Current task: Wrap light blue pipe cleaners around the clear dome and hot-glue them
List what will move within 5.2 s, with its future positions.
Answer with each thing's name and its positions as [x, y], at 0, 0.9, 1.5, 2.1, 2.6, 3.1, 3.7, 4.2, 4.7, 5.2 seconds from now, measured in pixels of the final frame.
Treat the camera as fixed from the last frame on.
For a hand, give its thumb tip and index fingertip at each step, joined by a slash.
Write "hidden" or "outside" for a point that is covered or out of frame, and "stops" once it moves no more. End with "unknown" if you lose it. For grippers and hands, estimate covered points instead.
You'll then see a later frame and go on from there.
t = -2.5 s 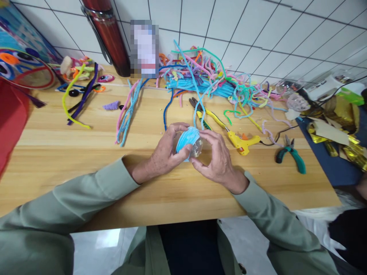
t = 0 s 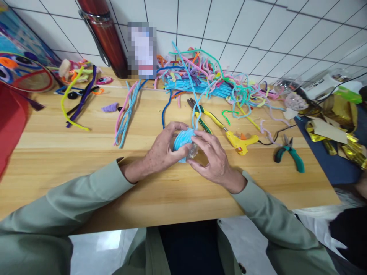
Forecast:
yellow hot glue gun: [240, 143] [240, 143] [240, 143] [240, 143] [240, 143] [240, 143] [236, 138] [238, 140] [233, 141] [225, 141]
left hand: [189, 144]/[187, 130] [188, 146]/[184, 132] [188, 147]/[191, 130] [189, 149]/[192, 131] [192, 148]/[196, 127] [193, 154]/[202, 136] [190, 151]/[196, 133] [192, 158]/[198, 137] [190, 151]/[193, 127] [191, 151]/[194, 124]
right hand: [188, 157]/[189, 137] [188, 159]/[192, 133] [192, 156]/[192, 134] [193, 155]/[191, 134] [194, 155]/[192, 134] [195, 158]/[191, 139] [235, 140]/[227, 128] [246, 142]/[237, 134] unknown

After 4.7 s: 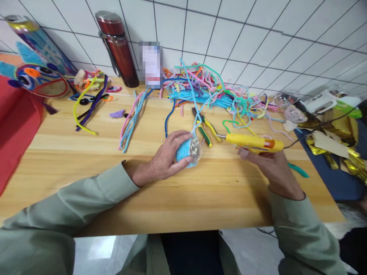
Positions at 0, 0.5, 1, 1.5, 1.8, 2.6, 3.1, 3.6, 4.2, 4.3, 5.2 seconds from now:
yellow hot glue gun: [233, 151] [224, 152] [221, 153] [220, 153] [221, 152] [220, 153] [220, 153] stops

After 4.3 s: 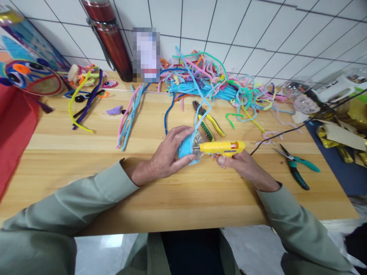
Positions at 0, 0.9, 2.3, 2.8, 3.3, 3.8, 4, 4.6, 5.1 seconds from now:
yellow hot glue gun: [222, 147] [224, 146] [224, 146] [224, 146] [223, 146] [223, 147] [228, 146] [250, 144] [252, 147]
right hand: [214, 159]/[215, 160] [215, 156]/[216, 158] [216, 155]/[220, 162] [216, 155]/[222, 162] [216, 155]/[218, 160] [216, 155]/[215, 157] [221, 155]/[216, 155] [258, 154]/[252, 142] [203, 150]/[200, 150]

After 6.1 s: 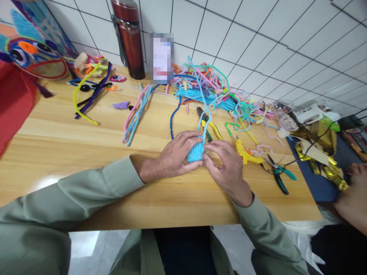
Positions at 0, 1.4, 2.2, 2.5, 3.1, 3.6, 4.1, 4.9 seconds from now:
left hand: [201, 162]/[205, 142] [199, 156]/[206, 139] [198, 155]/[204, 139] [198, 155]/[204, 140] [197, 156]/[204, 139] [196, 156]/[204, 140] [197, 157]/[205, 142] [196, 161]/[206, 143]
right hand: [205, 153]/[202, 147] [206, 151]/[202, 145] [226, 146]/[219, 155] [226, 144]/[218, 148] [230, 140]/[223, 148] [238, 140]/[233, 147] [234, 140]/[235, 152] [230, 153]/[228, 168]

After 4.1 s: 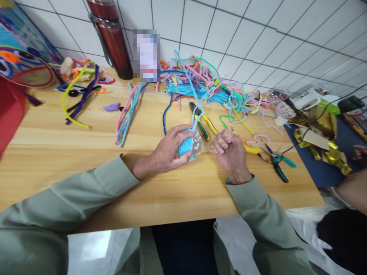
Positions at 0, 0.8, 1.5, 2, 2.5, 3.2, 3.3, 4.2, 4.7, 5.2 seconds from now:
clear plastic dome wrapped with light blue pipe cleaners: [190, 145] [189, 145] [192, 146] [192, 146] [194, 145] [195, 148] stops
left hand: [190, 152]/[197, 136] [190, 156]/[197, 137] [192, 155]/[199, 137] [193, 154]/[198, 136] [196, 153]/[198, 136] [196, 151]/[201, 139] [196, 152]/[201, 139] [198, 159]/[203, 140] stops
right hand: [224, 131]/[228, 144] [223, 145]/[223, 161] [211, 148]/[215, 140] [193, 159]/[199, 135] [193, 155]/[199, 136] [192, 159]/[201, 138] [193, 160]/[202, 138] [202, 144]/[199, 139] stops

